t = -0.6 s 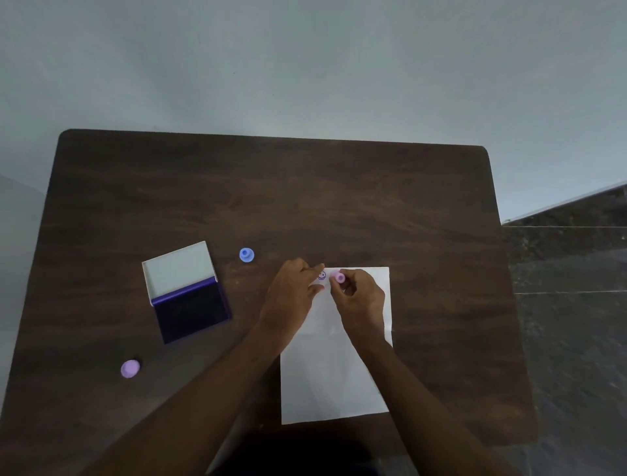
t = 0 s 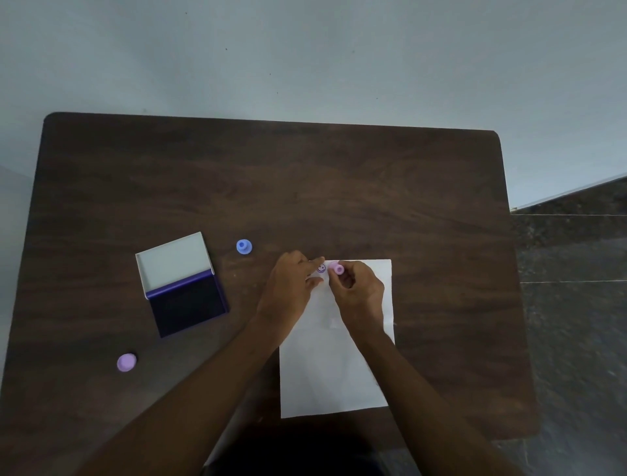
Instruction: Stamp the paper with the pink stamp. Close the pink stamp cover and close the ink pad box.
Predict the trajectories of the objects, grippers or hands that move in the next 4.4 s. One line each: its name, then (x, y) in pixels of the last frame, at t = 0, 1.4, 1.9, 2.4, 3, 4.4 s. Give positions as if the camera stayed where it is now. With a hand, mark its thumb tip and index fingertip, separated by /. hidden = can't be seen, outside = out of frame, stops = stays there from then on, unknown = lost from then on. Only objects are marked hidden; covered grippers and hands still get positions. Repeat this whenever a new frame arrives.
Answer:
pink stamp: (337, 269) (335, 266) (341, 289) (284, 302) (183, 337) (143, 356)
left hand: (320, 276)/(314, 257) (322, 276)/(308, 256) (318, 276)/(311, 255) (253, 303)/(246, 291) (154, 350)/(153, 335) (127, 366)/(122, 357)
right hand: (333, 268)/(336, 270) (321, 266)/(336, 263) (336, 283)/(338, 287) (281, 298)/(281, 297) (180, 337)/(188, 319) (143, 354)/(151, 343)

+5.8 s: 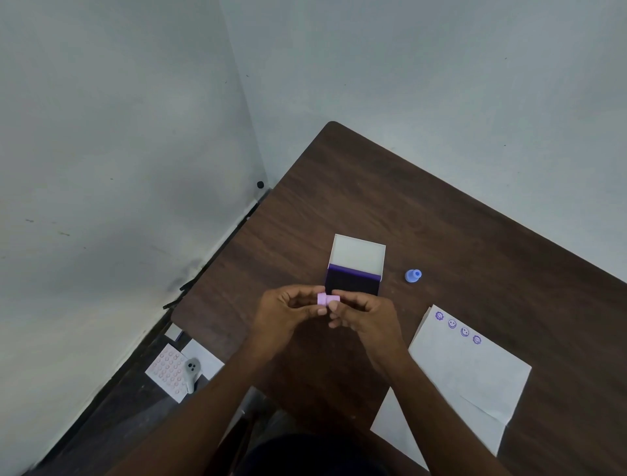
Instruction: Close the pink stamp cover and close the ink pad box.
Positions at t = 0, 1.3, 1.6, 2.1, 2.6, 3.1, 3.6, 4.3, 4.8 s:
pink stamp: (332, 300) (425, 289) stops
purple and white ink pad box: (355, 270) (355, 270) (355, 270) (355, 270) (355, 270) (355, 273) (355, 278) (348, 289) (349, 288)
left hand: (323, 310)/(322, 289) (403, 294)/(397, 283) (404, 295)/(398, 283) (397, 295)/(396, 284) (335, 258)/(336, 249) (331, 237)/(341, 244) (322, 249)/(325, 241) (317, 283)/(318, 280) (319, 287)/(321, 275)
right hand: (333, 302)/(333, 295) (424, 285)/(423, 297) (420, 286)/(423, 294) (419, 288)/(432, 285) (395, 272)/(393, 261) (386, 266)/(382, 254) (399, 267)/(398, 255) (385, 299)/(383, 295) (383, 300)/(379, 292)

